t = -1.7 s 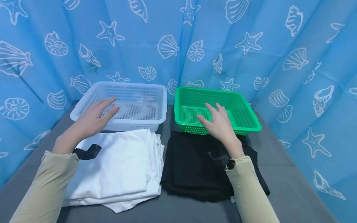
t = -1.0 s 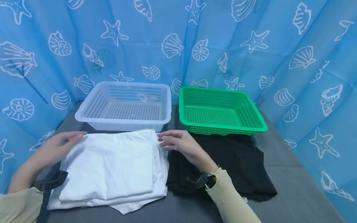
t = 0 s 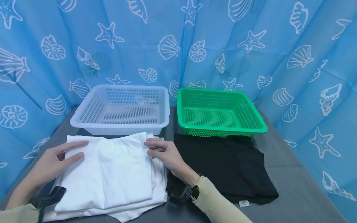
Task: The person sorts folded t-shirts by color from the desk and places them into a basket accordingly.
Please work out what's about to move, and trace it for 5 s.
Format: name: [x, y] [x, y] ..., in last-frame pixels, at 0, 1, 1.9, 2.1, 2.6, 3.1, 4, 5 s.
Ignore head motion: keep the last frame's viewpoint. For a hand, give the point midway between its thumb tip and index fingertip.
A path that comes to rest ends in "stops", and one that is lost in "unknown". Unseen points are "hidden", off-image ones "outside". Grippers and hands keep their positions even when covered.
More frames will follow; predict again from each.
small folded white t-shirt: [108, 170] [109, 171] [119, 131] [122, 117] [133, 99] [128, 105] [129, 114] [129, 114]
left hand: [89, 150] [92, 156] [95, 117] [98, 105] [116, 87] [114, 95] [101, 122] [84, 148]
right hand: [148, 149] [145, 159] [160, 124] [161, 109] [165, 94] [157, 103] [160, 121] [153, 148]

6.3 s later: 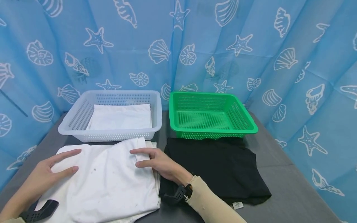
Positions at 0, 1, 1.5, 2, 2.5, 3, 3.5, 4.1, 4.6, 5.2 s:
folded white t-shirt with dark spot: [106, 180] [102, 180] [97, 179] [99, 180] [99, 180] [99, 181] [101, 180] [100, 172] [100, 170] [105, 151]
left hand: [82, 157] [81, 161] [72, 158] [78, 162] [75, 157] [69, 166] [80, 173] [72, 157] [68, 153] [72, 141]
right hand: [137, 160] [138, 161] [134, 164] [144, 155] [143, 153] [139, 157] [135, 163] [139, 156] [140, 151] [147, 134]

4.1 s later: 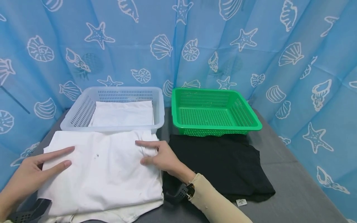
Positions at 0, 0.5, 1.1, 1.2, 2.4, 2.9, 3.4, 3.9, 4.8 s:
folded white t-shirt with dark spot: [103, 170] [102, 167] [108, 148] [109, 142] [114, 98] [115, 101] [120, 111] stops
left hand: [75, 154] [71, 151] [75, 138] [77, 132] [90, 83] [91, 85] [89, 105] [96, 141] [77, 149]
right hand: [141, 153] [143, 148] [150, 131] [151, 125] [148, 88] [152, 92] [164, 98] [160, 132] [154, 147]

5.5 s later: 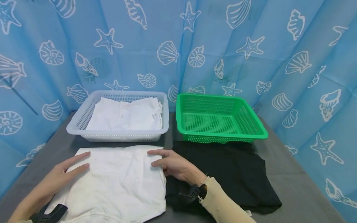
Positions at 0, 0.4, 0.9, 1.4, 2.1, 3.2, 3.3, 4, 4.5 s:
folded off-white t-shirt: [113, 184] [112, 183] [112, 182] [112, 180] [113, 178] [117, 173] [118, 169] [121, 112] [118, 102]
left hand: [92, 159] [95, 162] [95, 162] [94, 159] [92, 155] [89, 151] [87, 149] [94, 102] [95, 88]
right hand: [152, 159] [151, 163] [152, 161] [153, 161] [153, 159] [157, 150] [158, 147] [160, 96] [156, 89]

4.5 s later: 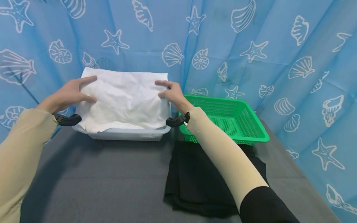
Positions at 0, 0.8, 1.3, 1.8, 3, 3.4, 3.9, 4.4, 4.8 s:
folded off-white t-shirt: [124, 101] [126, 111] stops
folded black t-shirt: [212, 178] [212, 178] [212, 178] [212, 178] [225, 179] [226, 180] [225, 177] [225, 177] [223, 175]
left hand: [102, 87] [137, 118] [179, 153] [188, 154] [192, 158] [200, 172] [198, 164] [197, 165] [197, 167]
right hand: [161, 89] [201, 112] [250, 147] [259, 158] [256, 162] [253, 167] [248, 169] stops

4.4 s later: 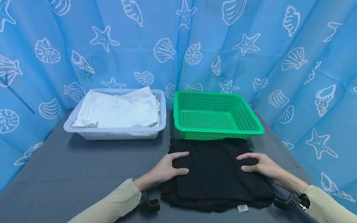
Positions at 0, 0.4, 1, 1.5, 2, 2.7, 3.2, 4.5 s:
folded black t-shirt: [218, 172] [218, 172] [219, 171] [219, 166] [219, 161] [215, 144] [217, 107] [212, 117]
left hand: [193, 161] [193, 163] [194, 159] [193, 154] [192, 149] [185, 135] [192, 100] [194, 124]
right hand: [243, 163] [242, 163] [245, 160] [251, 155] [255, 150] [255, 131] [254, 93] [243, 125]

